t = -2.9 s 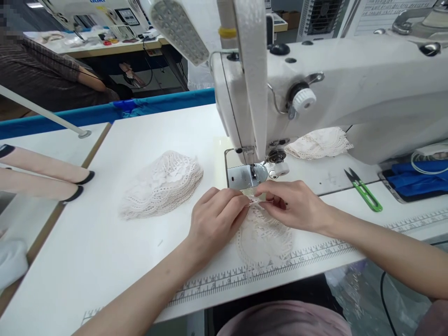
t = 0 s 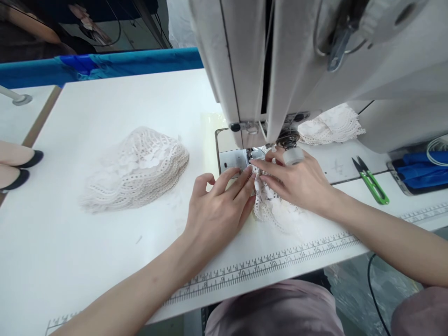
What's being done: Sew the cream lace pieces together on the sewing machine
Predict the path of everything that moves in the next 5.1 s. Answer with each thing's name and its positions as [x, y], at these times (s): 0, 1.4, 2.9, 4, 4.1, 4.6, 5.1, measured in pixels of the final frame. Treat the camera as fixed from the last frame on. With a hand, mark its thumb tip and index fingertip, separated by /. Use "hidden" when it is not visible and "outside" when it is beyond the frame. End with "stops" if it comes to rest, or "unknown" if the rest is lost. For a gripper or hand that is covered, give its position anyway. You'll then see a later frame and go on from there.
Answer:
cream lace piece: [273, 201] [276, 197] [274, 195] [272, 187] [272, 187] [270, 186] [269, 184]
right hand: [265, 173]/[257, 164] [267, 168]/[267, 167] [266, 168]/[266, 170] [272, 169]/[262, 165] stops

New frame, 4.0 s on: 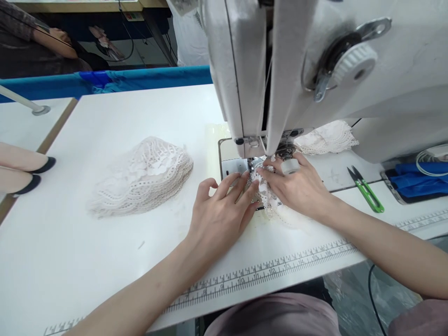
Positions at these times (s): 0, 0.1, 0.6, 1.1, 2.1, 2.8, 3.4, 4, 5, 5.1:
cream lace piece: [272, 194] [271, 194] [270, 193] [269, 192] [267, 178] [263, 172] [261, 174] [261, 170] stops
left hand: [253, 198]/[261, 183] [253, 198]/[261, 182] [253, 198]/[259, 182] [255, 196]/[258, 182] [256, 178]/[255, 177] [252, 176]/[253, 186] [254, 205]/[261, 193] [254, 202]/[261, 190] [256, 201]/[258, 190] [256, 199]/[257, 189]
right hand: [272, 177]/[262, 174] [272, 177]/[262, 173] [272, 177]/[263, 173] [272, 175]/[265, 174] [275, 180]/[261, 174] [264, 179]/[261, 174] [264, 191]/[263, 198] [263, 189]/[260, 194] [261, 189]/[259, 185] [262, 188]/[258, 185]

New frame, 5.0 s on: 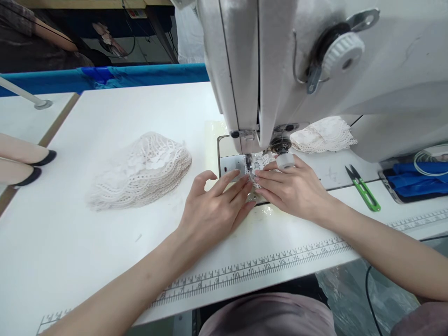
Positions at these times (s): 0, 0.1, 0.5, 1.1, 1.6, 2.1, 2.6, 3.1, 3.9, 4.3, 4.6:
cream lace piece: [259, 166] [260, 165] [258, 166] [259, 162] [259, 166] [254, 191] [243, 183] [234, 172] [235, 169] stops
left hand: [253, 197]/[255, 186] [253, 195]/[254, 185] [251, 190]/[252, 179] [251, 188]/[252, 177] [251, 187]/[252, 176] [234, 179]/[226, 183] [236, 182]/[238, 164] [252, 199]/[255, 182] [253, 199]/[253, 183] [249, 198]/[255, 186] [246, 195]/[254, 189]
right hand: [258, 185]/[256, 181] [259, 185]/[256, 181] [258, 181]/[256, 175] [257, 182]/[254, 172] [259, 180]/[255, 173] [284, 163]/[268, 166] [277, 180]/[259, 184] [276, 179]/[258, 183] [273, 178]/[258, 180] [271, 178]/[258, 179] [262, 178]/[256, 182]

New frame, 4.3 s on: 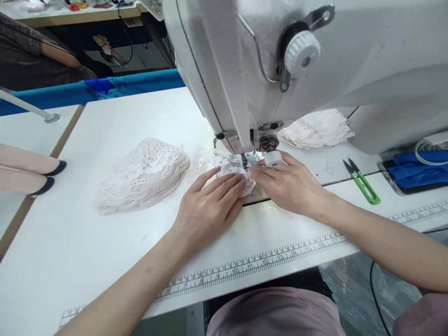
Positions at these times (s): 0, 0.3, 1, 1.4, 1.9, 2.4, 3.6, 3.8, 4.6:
cream lace piece: [231, 168] [228, 166] [236, 168] [230, 168] [228, 167] [229, 166] [226, 163] [228, 164] [222, 155]
left hand: [245, 196]/[250, 184] [242, 194]/[249, 188] [245, 182]/[247, 179] [241, 196]/[252, 181] [240, 194]/[250, 181] [241, 191]/[253, 178] [242, 190]/[251, 180] [243, 195]/[250, 185] [241, 185]/[247, 172]
right hand: [266, 176]/[254, 177] [257, 177]/[251, 181] [253, 177]/[251, 181] [258, 183]/[253, 188] [258, 182]/[254, 188] [257, 179]/[250, 184] [263, 173]/[251, 174] [265, 175]/[251, 179] [262, 171]/[251, 171]

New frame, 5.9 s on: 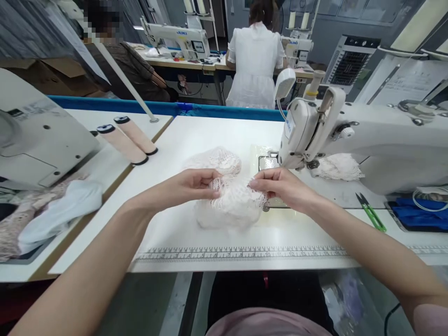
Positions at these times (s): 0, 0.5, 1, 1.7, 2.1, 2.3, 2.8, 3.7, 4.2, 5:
cream lace piece: [231, 202] [213, 166] [216, 166] hidden hidden hidden hidden hidden hidden hidden
cream lace piece: hidden hidden hidden [328, 161] [321, 161] [320, 162] [291, 214] [281, 213] [283, 214] [281, 219]
left hand: [225, 193]/[223, 193] [211, 147]/[210, 150] [201, 145]/[206, 144] [295, 207]/[290, 210] [289, 202]/[281, 208] [288, 202]/[280, 208] [290, 199]/[291, 206] [280, 195]/[276, 197] [285, 200]/[280, 200] [280, 198]/[276, 192]
right hand: [247, 187]/[252, 192] [233, 154]/[233, 156] [249, 172]/[245, 169] [348, 171]/[336, 166] [327, 167]/[321, 167] [327, 165]/[322, 167] [313, 213]/[308, 216] [289, 198]/[287, 191] [291, 197]/[285, 197] [287, 193]/[284, 197]

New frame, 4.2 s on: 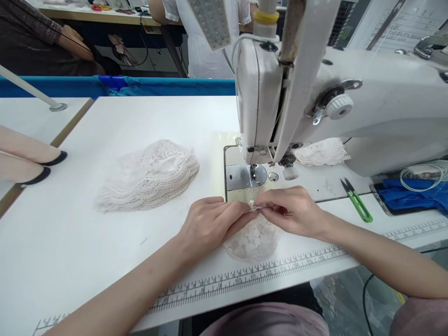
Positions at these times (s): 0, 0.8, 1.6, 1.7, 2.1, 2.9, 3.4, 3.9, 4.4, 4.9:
cream lace piece: [252, 235] [254, 235] [261, 235] [262, 234] [259, 218] [258, 207] [256, 203] [255, 201] [257, 194] [258, 184]
left hand: [254, 214]/[247, 215] [251, 206]/[247, 198] [259, 221]/[259, 215] [259, 218]/[259, 212] [258, 211]/[260, 199] [257, 203]/[259, 188] [255, 201]/[261, 186] [258, 225]/[251, 210] [256, 203]/[251, 195] [260, 192]/[238, 211]
right hand: [263, 208]/[255, 208] [260, 197]/[258, 202] [249, 199]/[242, 179] [253, 199]/[246, 180] [263, 194]/[262, 185] [265, 186]/[265, 180] [268, 185]/[265, 179] [274, 215]/[270, 206] [274, 200]/[269, 201] [274, 183]/[263, 184]

